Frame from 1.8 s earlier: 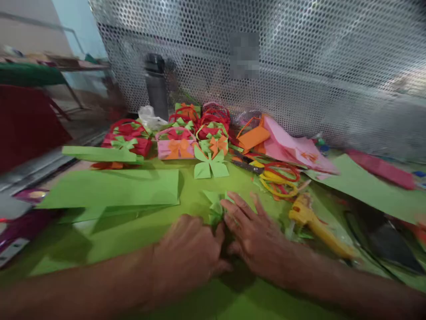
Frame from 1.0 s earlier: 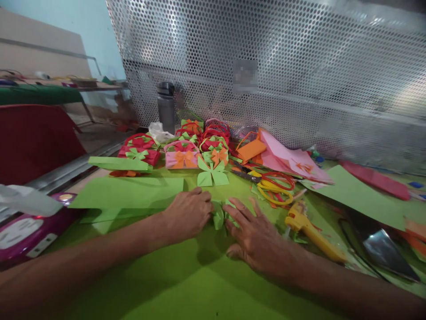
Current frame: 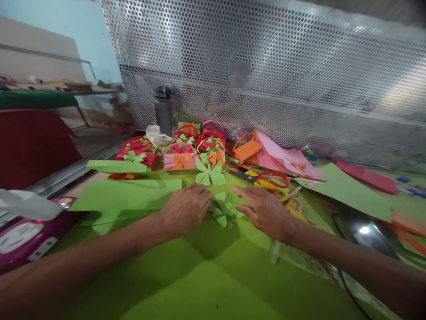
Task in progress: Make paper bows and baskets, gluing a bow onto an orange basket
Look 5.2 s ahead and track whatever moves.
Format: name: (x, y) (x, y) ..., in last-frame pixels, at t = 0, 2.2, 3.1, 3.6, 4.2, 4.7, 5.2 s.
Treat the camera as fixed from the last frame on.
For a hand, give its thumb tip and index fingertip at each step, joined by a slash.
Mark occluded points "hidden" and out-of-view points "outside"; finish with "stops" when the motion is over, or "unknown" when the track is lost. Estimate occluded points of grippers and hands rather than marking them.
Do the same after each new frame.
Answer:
green paper bow: (223, 209) hidden (235, 214) stops
yellow hot glue gun: (296, 211) (297, 208) (283, 214) (276, 216) (274, 216) (276, 216) (278, 218)
right hand: (239, 206)/(230, 189) (299, 231)/(293, 225) unknown

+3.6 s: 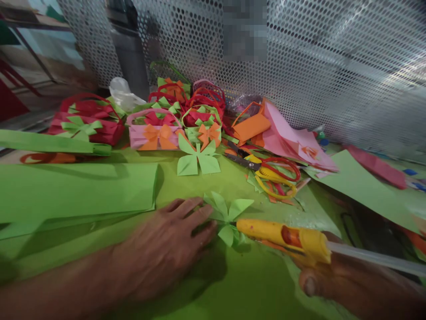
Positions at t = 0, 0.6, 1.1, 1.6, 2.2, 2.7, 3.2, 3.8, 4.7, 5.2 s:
green paper bow: (227, 221) (226, 221) (227, 221) (227, 221) (227, 221) (228, 221) (228, 220) (223, 219) (221, 222) (218, 218)
yellow hot glue gun: (290, 240) (286, 237) (288, 236) (290, 238) (289, 240) (286, 237) (326, 229) (315, 239) (324, 250) (324, 250)
left hand: (214, 244)/(216, 231) (211, 242)/(214, 232) (210, 241)/(216, 231) (215, 243)/(217, 231) (213, 244)/(216, 231) (213, 245)/(216, 232) (209, 246)/(214, 232) (189, 225)/(204, 226) (198, 219)/(206, 219) unknown
right hand: (295, 274)/(285, 256) (290, 271)/(282, 252) (289, 269)/(284, 251) (293, 273)/(285, 254) (294, 271)/(287, 255) (290, 269)/(291, 260) (323, 246)/(324, 207) (323, 237)/(310, 215) (240, 226)/(239, 225) (236, 222)/(242, 225)

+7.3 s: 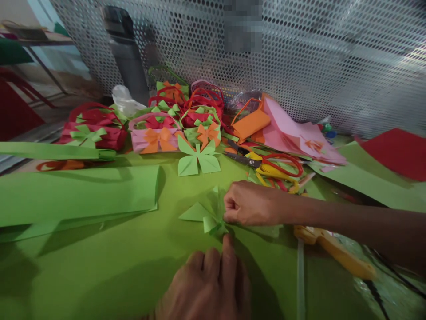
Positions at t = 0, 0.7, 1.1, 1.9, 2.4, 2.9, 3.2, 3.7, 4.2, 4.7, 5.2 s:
left hand: (225, 276)/(235, 266) (260, 299)/(235, 263) (258, 304)/(235, 263) (255, 293)/(238, 250) (258, 298)/(240, 252) (261, 305)/(239, 254) (259, 300)/(239, 258) (259, 300)/(239, 257) (260, 300)/(238, 262) (259, 299)/(238, 259) (259, 299)/(240, 257)
right hand: (232, 217)/(241, 220) (231, 217)/(237, 219) (229, 219)/(236, 219) (219, 192)/(215, 199) (221, 215)/(216, 222) (225, 215)/(230, 212) stops

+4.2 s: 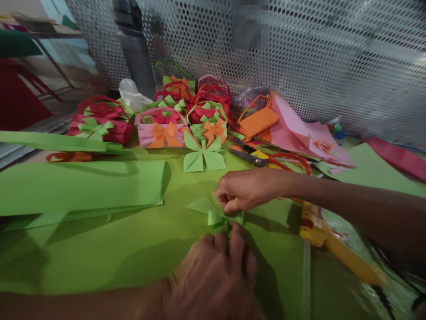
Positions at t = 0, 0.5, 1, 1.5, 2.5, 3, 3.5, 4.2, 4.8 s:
green paper bow: (219, 214) (219, 215) (218, 216) (218, 215) (218, 214) (217, 213) (217, 212) (220, 213) (223, 204)
left hand: (264, 300)/(243, 260) (264, 298)/(242, 257) (264, 299)/(244, 256) (265, 302)/(244, 256) (262, 309)/(243, 250) (258, 306)/(239, 258) (258, 303)/(242, 249) outside/(255, 300) (260, 299)/(255, 273)
right hand: (232, 209)/(237, 211) (232, 209)/(238, 210) (231, 211)/(235, 212) (231, 212)/(235, 212) (226, 211)/(219, 187) (230, 211)/(220, 186) (230, 214)/(219, 175) (230, 213)/(222, 176) (229, 214)/(215, 179)

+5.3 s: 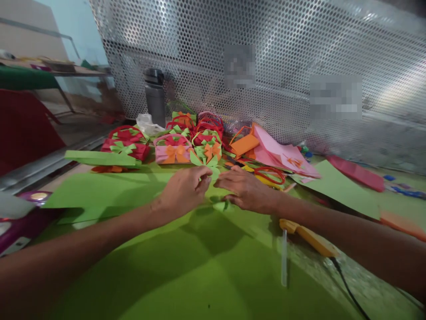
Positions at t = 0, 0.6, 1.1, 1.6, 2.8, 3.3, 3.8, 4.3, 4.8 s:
green paper bow: (217, 192) (225, 212) (229, 208) stops
yellow hot glue gun: (303, 235) (303, 235) (303, 235) (297, 224) hidden (263, 203) (257, 199) stops
left hand: (209, 180)/(212, 181) (208, 204)/(206, 208) (211, 220)/(207, 224) (232, 254)/(225, 232) (236, 258)/(222, 238) (237, 258)/(226, 238) (238, 253)/(227, 238) (235, 256)/(232, 229) (237, 257)/(231, 232)
right hand: (220, 202)/(214, 189) (235, 194)/(231, 202) (233, 189)/(228, 185) (297, 215)/(297, 208) unknown

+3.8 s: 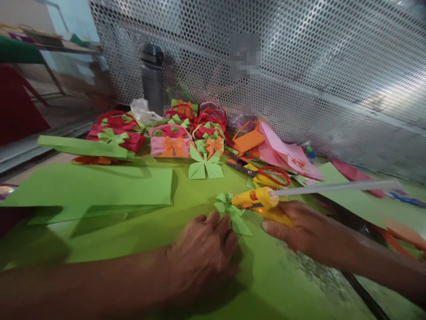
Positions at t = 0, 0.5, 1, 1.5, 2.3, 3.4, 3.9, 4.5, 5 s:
yellow hot glue gun: (264, 203) (263, 203) (263, 204) (263, 203) (263, 204) (266, 205) (266, 205) (273, 197) (297, 197)
left hand: (241, 262)/(228, 244) (237, 265)/(234, 234) (239, 266)/(233, 236) (239, 265)/(233, 236) (239, 266)/(233, 234) (237, 266)/(233, 235) (239, 268)/(232, 236) (240, 271)/(233, 234) (237, 270)/(232, 231)
right hand: (261, 221)/(258, 213) (262, 222)/(258, 215) (262, 224)/(261, 217) (261, 223)/(260, 217) (260, 225)/(258, 214) (261, 225)/(260, 216) (262, 225)/(261, 217) (265, 221)/(278, 230) (296, 216)/(296, 207)

